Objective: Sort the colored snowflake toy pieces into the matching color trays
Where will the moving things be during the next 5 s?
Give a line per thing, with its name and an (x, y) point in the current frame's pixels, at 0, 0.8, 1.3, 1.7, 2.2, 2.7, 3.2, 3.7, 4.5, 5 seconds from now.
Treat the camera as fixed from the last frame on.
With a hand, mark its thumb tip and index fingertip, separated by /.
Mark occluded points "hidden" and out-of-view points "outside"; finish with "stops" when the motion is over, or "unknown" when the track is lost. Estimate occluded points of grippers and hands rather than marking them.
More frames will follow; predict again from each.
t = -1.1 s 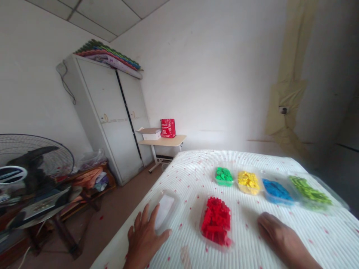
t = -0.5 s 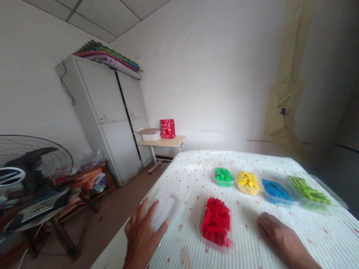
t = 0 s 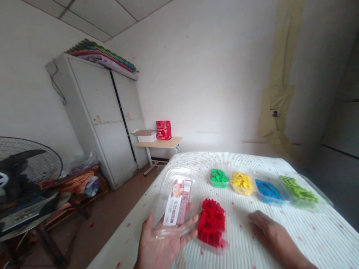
clear lid with red and white label: (177, 202) (211, 219) stops
left hand: (153, 211)/(185, 205) (192, 223)/(192, 230) (198, 201)/(198, 201) (203, 198)/(201, 203) (203, 199)/(202, 206) (203, 198)/(203, 206) (203, 199)/(204, 206) (202, 206)/(201, 201) (198, 235)/(196, 208) (195, 224)/(194, 209)
right hand: (252, 223)/(249, 224) (222, 195)/(219, 193) (218, 197)/(216, 197) (219, 196)/(220, 202) (219, 197)/(220, 202) unknown

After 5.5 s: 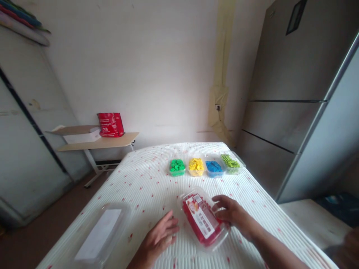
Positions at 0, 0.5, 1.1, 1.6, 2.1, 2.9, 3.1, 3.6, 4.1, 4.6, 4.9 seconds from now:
clear tray of red pieces: (202, 220) (254, 214) stops
clear tray of green pieces: (177, 167) (177, 167) (177, 167) (174, 172) (171, 213) (168, 218) stops
clear lid with red and white label: (201, 217) (254, 209) stops
clear lid with red and white label: (98, 235) (98, 235) (98, 235) (98, 235) (98, 235) (99, 235) (97, 232) (128, 207) (165, 213) (168, 210) (168, 211)
left hand: (165, 233)/(171, 213) (168, 233)/(174, 218) (174, 189)/(178, 181) (175, 179)/(175, 176) (157, 237)/(163, 231) (103, 246)/(95, 226) (101, 241)/(95, 222) (97, 226)/(131, 205) (146, 219)/(152, 215) (151, 210)/(152, 202) (158, 192)/(159, 191)
right hand: (217, 214)/(212, 203) (270, 211)/(266, 201) (235, 211)/(231, 200) (191, 212)/(182, 209) (192, 204)/(188, 196) (190, 206)/(186, 200) (190, 206)/(186, 201) (189, 200)/(187, 196) (181, 187)/(178, 183) (181, 186)/(179, 185) (181, 184)/(180, 190)

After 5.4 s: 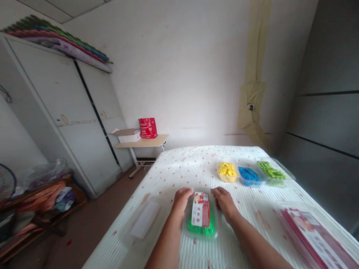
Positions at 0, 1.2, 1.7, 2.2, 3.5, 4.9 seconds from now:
clear tray of green pieces: (201, 216) (201, 216) (202, 217) (202, 216) (265, 245) (260, 230)
clear tray of lime pieces: (271, 173) (271, 173) (271, 173) (271, 173) (271, 173) (261, 169)
clear lid with red and white label: (201, 211) (201, 210) (202, 211) (201, 211) (266, 238) (262, 227)
left hand: (194, 190)/(193, 194) (193, 191)/(193, 191) (192, 194)/(194, 192) (192, 199)/(192, 194) (242, 234)/(238, 212) (232, 179)/(236, 178)
right hand: (212, 189)/(214, 195) (211, 190)/(214, 196) (214, 188)/(215, 197) (217, 187)/(216, 197) (272, 215)/(263, 206) (254, 170)/(250, 168)

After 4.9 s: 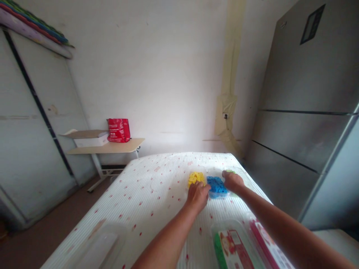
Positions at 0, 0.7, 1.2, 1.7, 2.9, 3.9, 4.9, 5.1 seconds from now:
clear tray of yellow pieces: (196, 182) (151, 205) (142, 223) (144, 257) (147, 259) (147, 259) (151, 254) (150, 254)
clear tray of blue pieces: (217, 186) (178, 204) (176, 196) (154, 191) (150, 193) stops
clear tray of lime pieces: (233, 179) (200, 195) (197, 188) (177, 181) (172, 184) stops
plain clear lid: (100, 250) (100, 250) (100, 250) (100, 250) (94, 260) (142, 249) (151, 244) (151, 245)
left hand: (206, 192)/(210, 190) (153, 222)/(166, 210) (144, 247)/(160, 226) outside outside/(82, 249) (115, 252)/(127, 238) (143, 214)/(144, 219) (144, 213)/(145, 218)
right hand: (227, 180)/(223, 178) (188, 199)/(188, 194) (185, 188)/(185, 185) (160, 185)/(164, 180) outside (163, 224)/(164, 207) (170, 209)/(168, 214) (170, 210)/(168, 218)

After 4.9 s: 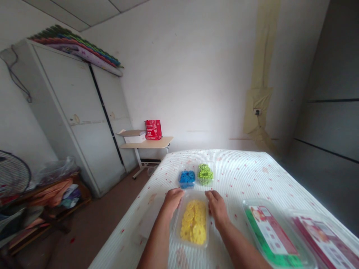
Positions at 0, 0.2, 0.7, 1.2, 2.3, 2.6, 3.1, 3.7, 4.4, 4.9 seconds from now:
clear tray of yellow pieces: (194, 222) (194, 222) (194, 222) (194, 222) (196, 220) (226, 213) (264, 205) (297, 198) stops
clear tray of blue pieces: (187, 179) (187, 179) (187, 179) (187, 179) (187, 179) (187, 179) (187, 179) (188, 178) (192, 213) (195, 223)
plain clear lid: (193, 217) (193, 217) (193, 218) (193, 217) (195, 217) (226, 209) (265, 201) (298, 195) stops
left hand: (185, 192)/(186, 196) (186, 191)/(187, 196) (186, 192)/(188, 197) (187, 192)/(188, 199) (185, 194)/(188, 188) (186, 192)/(194, 189) (198, 199)/(203, 198) (195, 190)/(194, 182) (190, 234)/(198, 232) (161, 233)/(153, 214)
right hand: (207, 192)/(205, 196) (207, 193)/(205, 199) (208, 195)/(206, 199) (208, 194)/(205, 199) (206, 210)/(211, 192) (233, 196)/(233, 179) unknown

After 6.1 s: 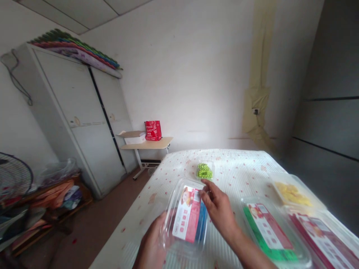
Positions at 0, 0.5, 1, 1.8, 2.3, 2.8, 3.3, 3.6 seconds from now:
clear tray of blue pieces: (196, 220) (196, 220) (195, 220) (194, 220) (194, 220) (194, 221) (202, 212) (240, 175)
clear lid with red and white label: (187, 214) (193, 213) (193, 214) (194, 215) (193, 215) (194, 216) (201, 206) (241, 171)
left hand: (168, 213)/(179, 210) (177, 211)/(181, 209) (183, 194)/(182, 199) (186, 192)/(184, 198) (186, 194)/(183, 200) (186, 194)/(184, 199) (184, 190)/(186, 194) (190, 193)/(192, 198)
right hand: (203, 192)/(200, 182) (206, 195)/(204, 192) unknown

